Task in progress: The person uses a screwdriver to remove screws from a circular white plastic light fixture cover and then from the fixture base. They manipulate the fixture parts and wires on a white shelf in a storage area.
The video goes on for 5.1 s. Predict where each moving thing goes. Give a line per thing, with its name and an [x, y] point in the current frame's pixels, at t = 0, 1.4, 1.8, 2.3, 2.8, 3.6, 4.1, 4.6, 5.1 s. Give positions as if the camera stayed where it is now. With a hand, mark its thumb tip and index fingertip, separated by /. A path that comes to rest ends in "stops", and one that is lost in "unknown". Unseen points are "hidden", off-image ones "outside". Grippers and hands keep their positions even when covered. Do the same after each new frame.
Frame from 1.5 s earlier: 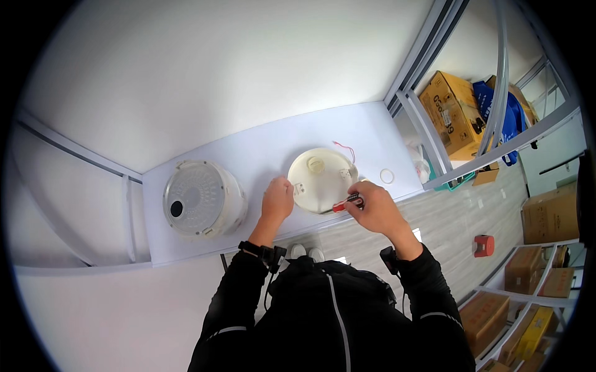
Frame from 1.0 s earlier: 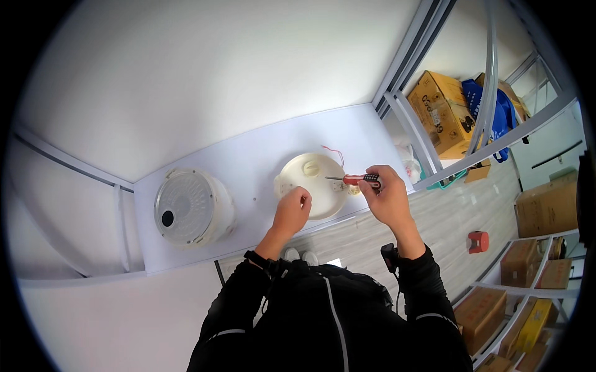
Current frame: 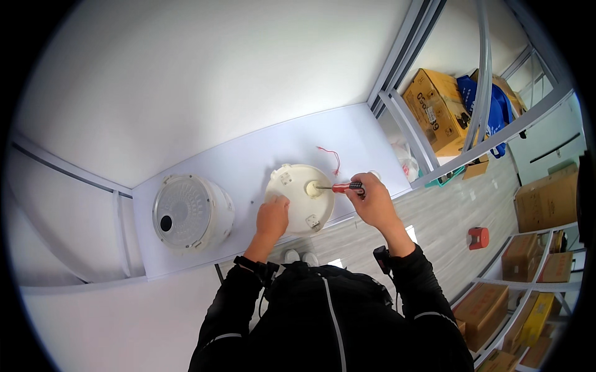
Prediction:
left hand: [287, 205]/[285, 204] [305, 212]/[308, 209] [308, 218]/[306, 214] [309, 216]/[307, 213] [309, 217]/[310, 215] [311, 215]/[311, 214] [311, 213]/[310, 214] [309, 213]/[310, 211] [309, 219]/[310, 218]

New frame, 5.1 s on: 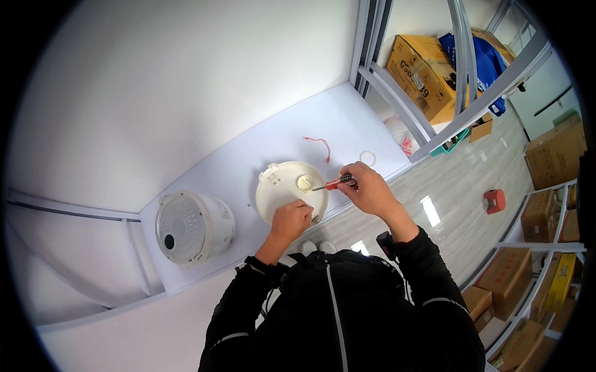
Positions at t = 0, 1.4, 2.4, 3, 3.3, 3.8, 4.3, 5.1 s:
red and black screwdriver: [334, 184] [330, 192] [324, 199] [310, 198] [310, 197] [309, 195] [306, 199] [313, 201]
left hand: [308, 213]/[309, 212] [315, 226]/[309, 205] [317, 223]/[312, 204] stops
right hand: [341, 186]/[343, 174] [339, 193]/[338, 181] [331, 200]/[330, 190] [313, 198]/[314, 179] [315, 195]/[313, 176] [311, 195]/[314, 178] [306, 199]/[305, 178] [321, 200]/[322, 178]

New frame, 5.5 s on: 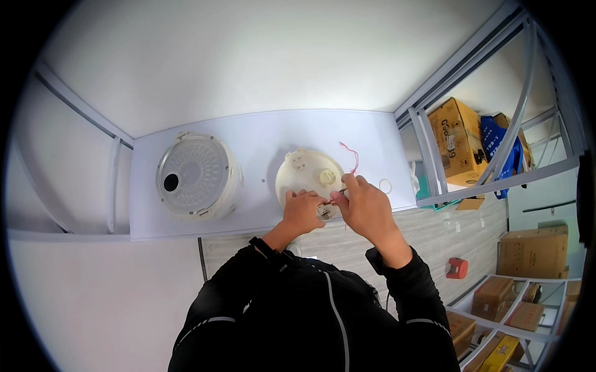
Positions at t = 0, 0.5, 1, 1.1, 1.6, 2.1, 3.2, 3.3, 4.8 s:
right hand: [336, 201]/[345, 178] [339, 200]/[349, 181] [341, 207]/[347, 191] [342, 207]/[348, 192] [343, 200]/[354, 188] [344, 198]/[354, 187] [328, 198]/[341, 175] [328, 197]/[341, 175] [329, 200]/[338, 179]

